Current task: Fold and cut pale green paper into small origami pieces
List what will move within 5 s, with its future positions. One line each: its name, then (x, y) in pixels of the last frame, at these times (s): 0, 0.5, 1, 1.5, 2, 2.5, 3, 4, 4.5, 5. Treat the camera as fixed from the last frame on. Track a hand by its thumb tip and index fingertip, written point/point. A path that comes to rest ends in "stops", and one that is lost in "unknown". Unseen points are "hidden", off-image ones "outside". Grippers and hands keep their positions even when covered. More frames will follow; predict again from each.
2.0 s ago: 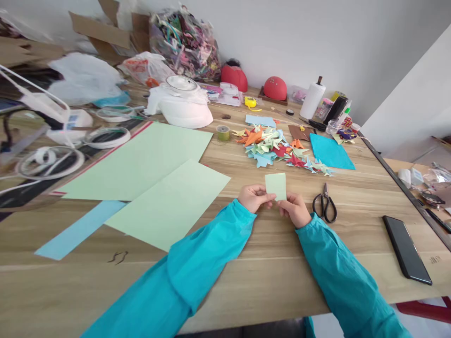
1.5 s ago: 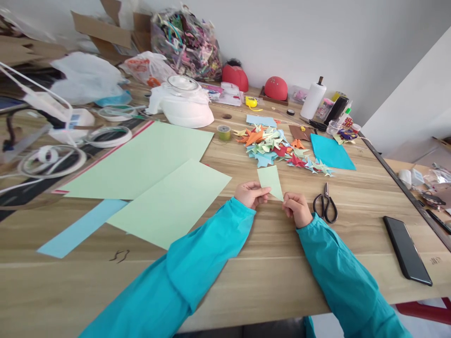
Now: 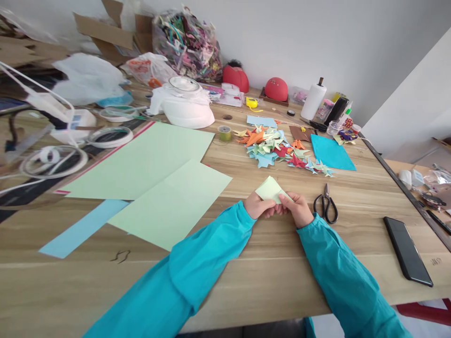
small folded pale green paper: (271, 190) (285, 181) (278, 186) (282, 187) (277, 185) (280, 187) (275, 184) (267, 189) stops
left hand: (277, 204)/(277, 210) (273, 198)/(272, 205) (284, 198)/(278, 205) (284, 197)/(277, 202) (280, 192)/(272, 200) (284, 197)/(276, 203) (276, 191)/(269, 197) (279, 202)/(276, 207) (276, 200)/(274, 205) (274, 200)/(273, 205)
right hand: (280, 195)/(282, 210) (294, 185)/(297, 199) (280, 198)/(278, 204) (279, 201)/(279, 206) (281, 202)/(282, 211) (280, 202)/(280, 207) (284, 201)/(284, 207) (278, 198)/(281, 210) stops

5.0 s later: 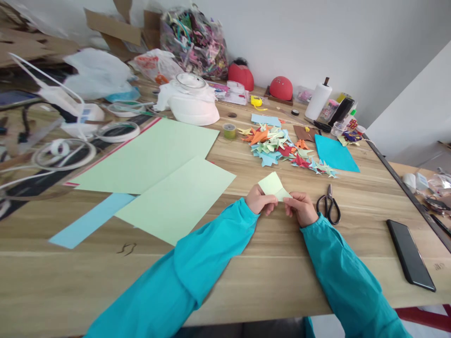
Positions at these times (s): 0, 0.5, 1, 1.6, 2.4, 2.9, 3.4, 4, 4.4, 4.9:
small folded pale green paper: (273, 186) (277, 183) (284, 180) (281, 190) (280, 185) (281, 185) (282, 186) (286, 186) stops
left hand: (278, 199)/(277, 204) (274, 194)/(275, 198) (279, 191)/(281, 189) (276, 185)/(275, 177) (279, 189)/(272, 188) (286, 195)/(277, 189) (285, 196)/(277, 186) (285, 191)/(276, 187) (286, 194)/(276, 188) (283, 187)/(280, 196)
right hand: (283, 199)/(286, 208) (289, 194)/(291, 203) (286, 192)/(283, 199) (280, 198)/(291, 177) (283, 196)/(283, 200) (285, 193)/(288, 192) (284, 193)/(284, 196) (286, 192)/(287, 192) stops

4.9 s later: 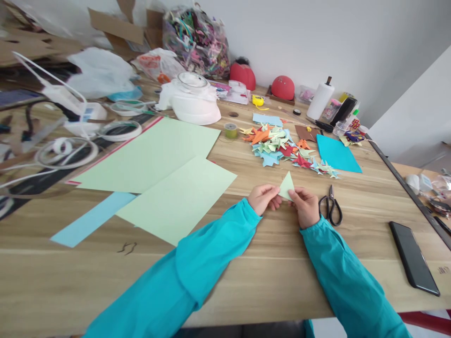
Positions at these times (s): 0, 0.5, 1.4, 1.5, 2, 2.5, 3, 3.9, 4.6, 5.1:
left hand: (285, 188)/(281, 196) (289, 195)/(282, 199) (288, 194)/(282, 206) (288, 194)/(282, 206) (287, 192)/(281, 205) (286, 192)/(281, 205) (286, 188)/(281, 202) (285, 187)/(280, 198) (285, 195)/(279, 207) (288, 195)/(284, 204)
right hand: (289, 191)/(288, 191) (289, 191)/(289, 190) (287, 193)/(285, 196) (285, 193)/(286, 202) (284, 194)/(287, 206) (283, 194)/(287, 206) (287, 191)/(289, 205) (289, 191)/(298, 207) (281, 201)/(285, 209) (289, 193)/(285, 206)

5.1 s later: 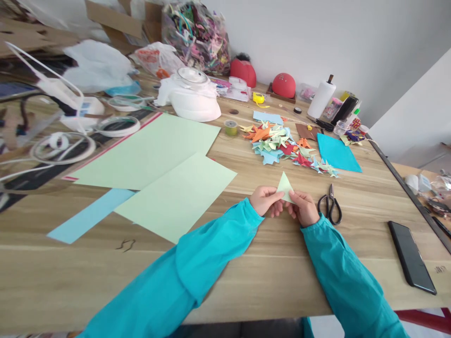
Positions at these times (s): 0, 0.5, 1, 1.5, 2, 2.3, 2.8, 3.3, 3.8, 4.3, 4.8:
small folded pale green paper: (285, 187) (282, 190) (283, 188) (287, 186) (287, 188) (285, 186) (271, 177) (278, 186) (279, 194) (285, 189) (284, 188)
left hand: (289, 193)/(284, 203) (290, 203)/(283, 207) (293, 199)/(284, 206) (288, 190)/(278, 199) (292, 195)/(278, 200) (289, 191)/(275, 197) (275, 179)/(263, 187) (288, 196)/(282, 199) (290, 206)/(289, 212) (284, 205)/(284, 210) (290, 205)/(287, 207)
right hand: (289, 191)/(285, 205) (284, 197)/(286, 209) (284, 196)/(294, 208) (284, 198)/(284, 202) (283, 202)/(286, 206) (284, 201)/(288, 206) (292, 199)/(293, 203) (288, 191)/(289, 201) (285, 195)/(288, 207) (295, 187)/(300, 201) (292, 188)/(297, 201)

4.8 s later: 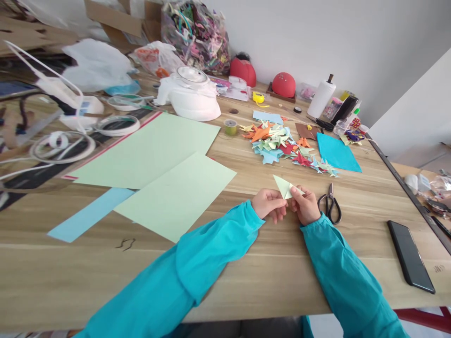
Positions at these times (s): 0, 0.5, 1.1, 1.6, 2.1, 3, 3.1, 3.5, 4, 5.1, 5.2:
small folded pale green paper: (284, 188) (281, 191) (291, 186) (284, 188) (286, 189) (289, 188) (289, 188) (286, 183) (286, 187) (277, 181) (276, 179)
left hand: (290, 204)/(287, 206) (289, 206)/(289, 209) (284, 204)/(283, 210) (289, 201)/(287, 207) (288, 205)/(287, 209) (290, 200)/(288, 207) (292, 199)/(288, 207) (284, 189)/(280, 197) (283, 187)/(279, 197) (276, 181)/(271, 188) (274, 180)/(269, 187)
right hand: (292, 188)/(297, 200) (286, 194)/(292, 204) (298, 185)/(305, 198) (292, 189)/(298, 201) (285, 195)/(287, 208) (287, 193)/(289, 204) (286, 194)/(288, 205) (289, 193)/(287, 207) (282, 199)/(283, 204) (292, 197)/(292, 202) (295, 193)/(293, 200)

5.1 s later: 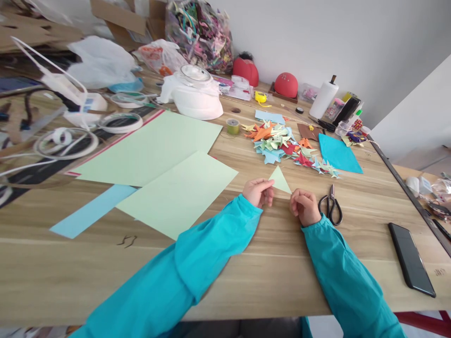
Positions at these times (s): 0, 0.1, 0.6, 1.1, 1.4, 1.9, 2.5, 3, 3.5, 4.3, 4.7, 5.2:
small folded pale green paper: (279, 181) (278, 179) (280, 189) (279, 189) (283, 186) (286, 185) (284, 185) (285, 184) (284, 183) (283, 197) (286, 189) (284, 186)
left hand: (277, 181)/(272, 188) (276, 180)/(270, 186) (291, 201)/(286, 206) (285, 202)/(285, 206) (285, 200)/(285, 205) (284, 200)/(285, 204) (287, 192)/(284, 198) (291, 190)/(284, 200) (288, 189)/(283, 197) (285, 187)/(277, 201) (276, 176)/(277, 189) (290, 194)/(287, 184)
right hand: (293, 197)/(293, 202) (296, 194)/(295, 200) (288, 191)/(292, 202) (288, 192)/(293, 202) (292, 189)/(295, 200) (294, 187)/(299, 198) (292, 189)/(296, 199) (304, 182)/(297, 201) (314, 180)/(299, 192) (284, 198)/(287, 204) (288, 191)/(287, 195) (286, 196)/(280, 191)

